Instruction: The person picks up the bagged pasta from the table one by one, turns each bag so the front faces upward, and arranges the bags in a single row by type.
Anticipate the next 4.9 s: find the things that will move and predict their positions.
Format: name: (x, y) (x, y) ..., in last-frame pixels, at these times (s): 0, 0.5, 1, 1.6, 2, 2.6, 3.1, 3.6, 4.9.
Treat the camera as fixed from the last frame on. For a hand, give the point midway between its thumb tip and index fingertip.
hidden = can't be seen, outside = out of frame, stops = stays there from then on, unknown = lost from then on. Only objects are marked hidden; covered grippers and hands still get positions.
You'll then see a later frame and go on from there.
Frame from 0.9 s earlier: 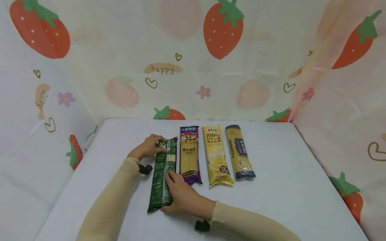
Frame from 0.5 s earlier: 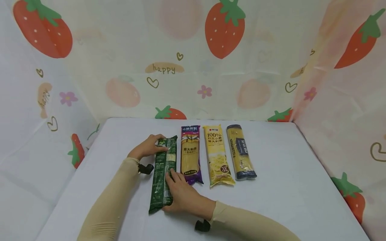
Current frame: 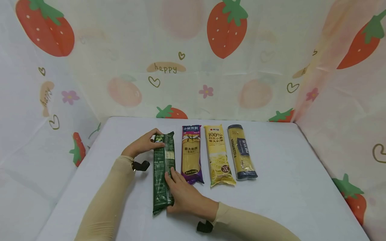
green bag of pasta with red front label: (164, 171) (167, 168) (172, 163) (173, 157) (173, 157) (172, 159) (171, 160) (170, 161) (164, 155)
left hand: (165, 139) (167, 135) (167, 125) (168, 132) (169, 132) (167, 131) (166, 133) (164, 132) (165, 128)
right hand: (165, 186) (169, 181) (173, 175) (174, 169) (174, 167) (174, 168) (175, 168) (173, 170) (170, 166)

